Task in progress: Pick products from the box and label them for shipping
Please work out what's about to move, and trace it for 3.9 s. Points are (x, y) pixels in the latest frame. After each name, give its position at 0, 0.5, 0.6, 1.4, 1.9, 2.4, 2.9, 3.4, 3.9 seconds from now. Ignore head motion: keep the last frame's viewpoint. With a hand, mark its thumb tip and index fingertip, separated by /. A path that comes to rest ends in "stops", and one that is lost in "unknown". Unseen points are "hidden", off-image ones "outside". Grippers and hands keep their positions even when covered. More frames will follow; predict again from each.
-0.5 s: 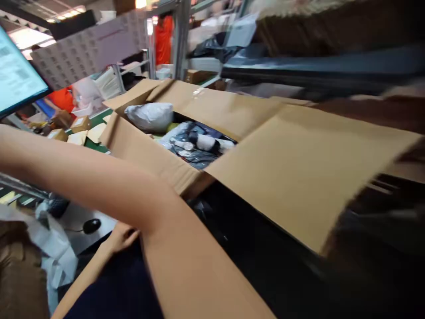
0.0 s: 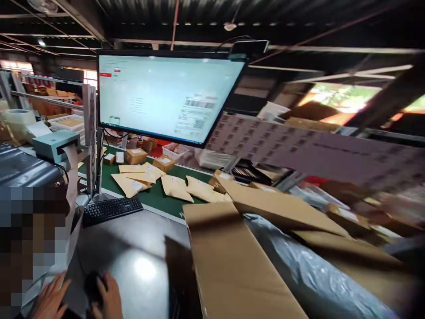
long white label backing strip: (71, 204) (71, 204) (71, 204) (89, 198) (102, 194) (103, 195) (121, 297) (126, 277) (132, 301)
left hand: (63, 305)/(73, 283) (54, 283)/(46, 261) (54, 286)/(44, 266) (68, 163)/(77, 152) (55, 157)/(60, 150) (56, 143)/(58, 140) (58, 284)/(57, 269) (97, 277)/(106, 267) (63, 255)/(59, 239)
right hand: (96, 302)/(96, 275) (101, 310)/(95, 284) (99, 312)/(94, 288) unknown

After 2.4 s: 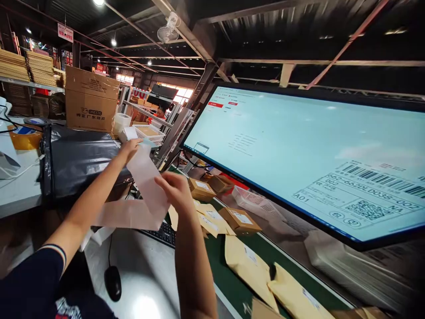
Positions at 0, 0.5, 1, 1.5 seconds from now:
long white label backing strip: (149, 206) (124, 312) (136, 299) outside
left hand: (144, 147)/(145, 145) (95, 250)/(97, 238) (128, 276)/(138, 276) (103, 232)/(105, 217)
right hand: (153, 176)/(161, 187) (161, 263)/(161, 263) (149, 288)/(144, 286) (154, 307)/(146, 301)

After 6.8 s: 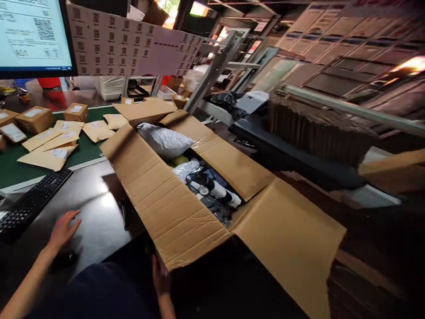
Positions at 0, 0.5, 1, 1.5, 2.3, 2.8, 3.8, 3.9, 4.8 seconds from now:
wireless earbuds retail box: hidden (173, 160) (177, 158) (181, 156) (205, 137) (166, 153) (25, 237) (22, 242) (52, 220)
left hand: (78, 217)/(78, 212) (165, 173)/(170, 162) (177, 191)/(179, 183) (179, 190)/(181, 183) (167, 160)/(161, 146) (144, 171)/(136, 165) (22, 255)/(21, 255) (20, 263)/(17, 259) (42, 220)/(56, 215)

